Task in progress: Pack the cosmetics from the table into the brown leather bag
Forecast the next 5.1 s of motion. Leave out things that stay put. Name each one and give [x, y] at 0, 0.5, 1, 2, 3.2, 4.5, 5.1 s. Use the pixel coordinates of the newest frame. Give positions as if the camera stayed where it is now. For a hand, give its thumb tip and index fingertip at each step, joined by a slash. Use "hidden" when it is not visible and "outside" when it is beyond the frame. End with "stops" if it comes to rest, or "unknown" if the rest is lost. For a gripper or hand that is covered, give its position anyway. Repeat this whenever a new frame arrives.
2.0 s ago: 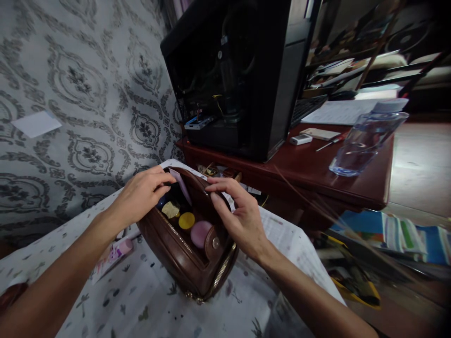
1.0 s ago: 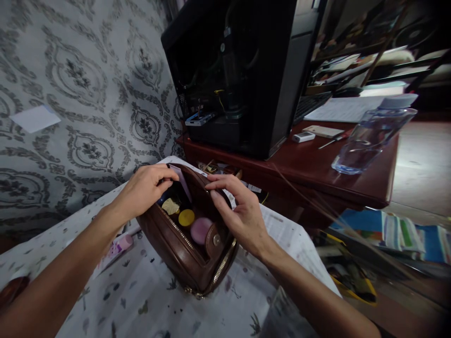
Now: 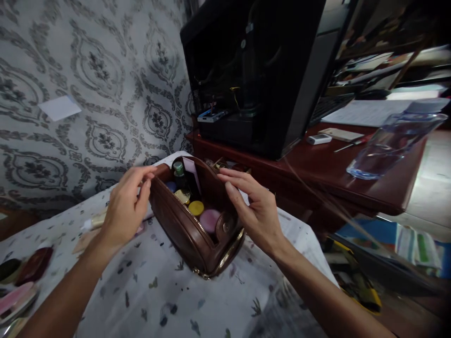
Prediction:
large peach foundation tube: [85, 242] [85, 242] [66, 249] [34, 295] stops
small white tube with black cap: hidden [127, 194] [127, 194] [127, 194] [93, 191] [80, 224] [50, 242]
left hand: [149, 181]/[158, 172] [124, 236]/[118, 219] [116, 237]/[117, 235] [128, 232]/[141, 217] [101, 196]/[93, 194] [86, 229]/[77, 228] [94, 220]/[101, 213]
right hand: [226, 185]/[213, 178] [215, 200]/[202, 197] [125, 296]/[118, 304] [133, 277]/[135, 285] [133, 280]/[137, 290] [130, 281]/[133, 292] [110, 296]/[107, 307]

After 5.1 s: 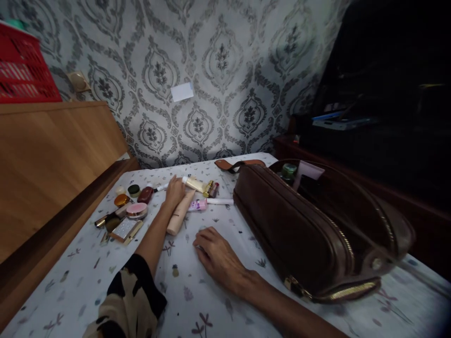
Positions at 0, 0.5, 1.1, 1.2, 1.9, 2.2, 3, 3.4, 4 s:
left hand: [182, 183]/[185, 180] [198, 183]/[194, 180] [144, 202]/[150, 192] [140, 206]/[148, 195] [129, 213]/[133, 211] [170, 213]/[177, 205] [217, 187]/[221, 184] [194, 192]/[198, 188] [204, 205]/[207, 198]
right hand: [197, 247]/[194, 252] [200, 244]/[189, 238] [202, 244]/[192, 243] [202, 245]/[192, 244] [202, 246]/[195, 249] [202, 246]/[194, 249] [202, 247]/[196, 251] [203, 248]/[194, 248] [201, 246]/[191, 246]

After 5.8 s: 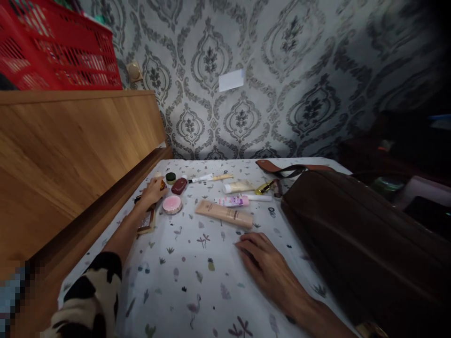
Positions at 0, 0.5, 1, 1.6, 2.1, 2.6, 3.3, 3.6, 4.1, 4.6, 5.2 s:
small amber jar: [161, 185] [152, 186] [144, 187] stops
square glittery makeup palette: [147, 222] [147, 222] [147, 222] [147, 222] [147, 222] [141, 224] [135, 227] [135, 228] [139, 222] stops
left hand: [166, 187]/[163, 178] [152, 180]/[150, 177] [172, 180]/[172, 177] [178, 182]/[179, 176] [221, 186]/[224, 176] [168, 198]/[168, 198] [164, 213]/[170, 203] [175, 215]/[174, 205] [167, 203]/[169, 194] [128, 213]/[126, 219] [191, 189]/[195, 187]

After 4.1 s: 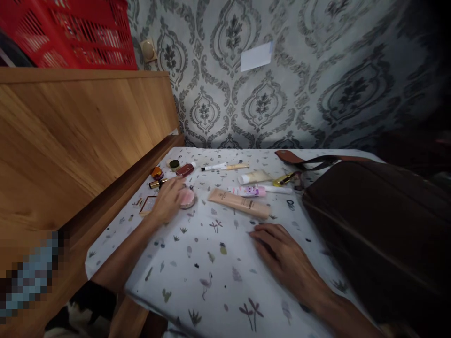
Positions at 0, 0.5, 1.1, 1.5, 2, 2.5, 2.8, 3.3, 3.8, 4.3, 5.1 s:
slim yellow-beige concealer tube: [237, 166] [237, 166] [237, 166] [237, 166] [237, 166] [237, 166] [229, 165] [228, 165] [221, 169] [218, 169] [214, 185]
large peach foundation tube: [239, 203] [239, 203] [239, 203] [239, 203] [229, 188] [250, 193] stops
left hand: [181, 189]/[183, 181] [143, 196]/[141, 202] [205, 177]/[209, 175] [208, 181]/[211, 174] [209, 180]/[211, 180] [208, 179]/[210, 182] [209, 179]/[210, 182] [207, 179]/[210, 181] [209, 181]/[210, 177] [207, 172]/[211, 170] [215, 192]/[215, 195]
right hand: [256, 239]/[248, 237] [259, 240]/[249, 239] [260, 240]/[251, 241] [262, 242]/[251, 242] [234, 205]/[230, 206] [233, 170]/[231, 165] [229, 172]/[232, 167] [233, 166]/[232, 166] [220, 176]/[220, 175] [219, 175]/[218, 174] [217, 203]/[211, 193]

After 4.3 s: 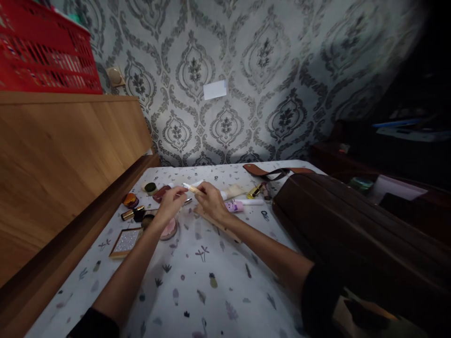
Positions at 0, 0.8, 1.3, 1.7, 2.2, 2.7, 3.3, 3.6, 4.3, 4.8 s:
slim yellow-beige concealer tube: [195, 191] [193, 209] [202, 244] [206, 243] [206, 246] [208, 247] [208, 251] [206, 250] [208, 248] [210, 249]
small silver cap: [188, 200] [188, 200] [188, 200] [188, 200] [187, 202] [201, 211] [226, 221] [238, 233] [243, 231] [236, 238]
left hand: [185, 194]/[189, 192] [195, 216]/[196, 219] [199, 252]/[199, 248] [202, 248]/[205, 241] [203, 251]/[206, 248] [204, 251]/[205, 251] [205, 255]/[207, 253] [205, 254]/[207, 251] [206, 255]/[207, 249] [208, 257]/[210, 251]
right hand: [198, 196]/[196, 195] [199, 227]/[192, 217] [215, 213]/[204, 207] [199, 205]/[187, 199] [190, 206]/[184, 207] [196, 210]/[194, 208] [225, 220]/[228, 215] [238, 230]/[235, 222] [242, 224]/[244, 224] [237, 227]/[236, 228]

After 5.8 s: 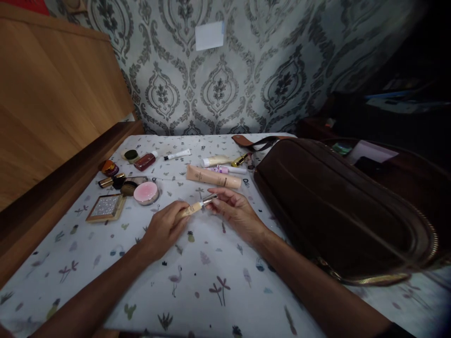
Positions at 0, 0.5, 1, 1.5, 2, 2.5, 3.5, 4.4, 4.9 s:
slim yellow-beige concealer tube: [192, 209] [192, 211] [191, 212] [192, 213] [191, 213] [191, 214] [194, 218] [196, 185] [206, 179]
small silver cap: [209, 200] [210, 203] [211, 203] [211, 204] [210, 204] [209, 206] [209, 212] [220, 201] [221, 205]
left hand: [187, 216]/[190, 211] [188, 217]/[191, 212] [189, 217]/[191, 212] [189, 218]/[192, 213] [189, 218]/[191, 212] [189, 218]/[191, 212] [192, 222]/[187, 221] [206, 188]/[193, 185] unknown
right hand: [212, 199]/[209, 192] [215, 193]/[206, 199] [216, 193]/[208, 203] [219, 190]/[208, 196] [219, 189]/[208, 196] [210, 198]/[207, 202] [208, 201]/[214, 213] [208, 203]/[214, 202] [208, 209]/[218, 209]

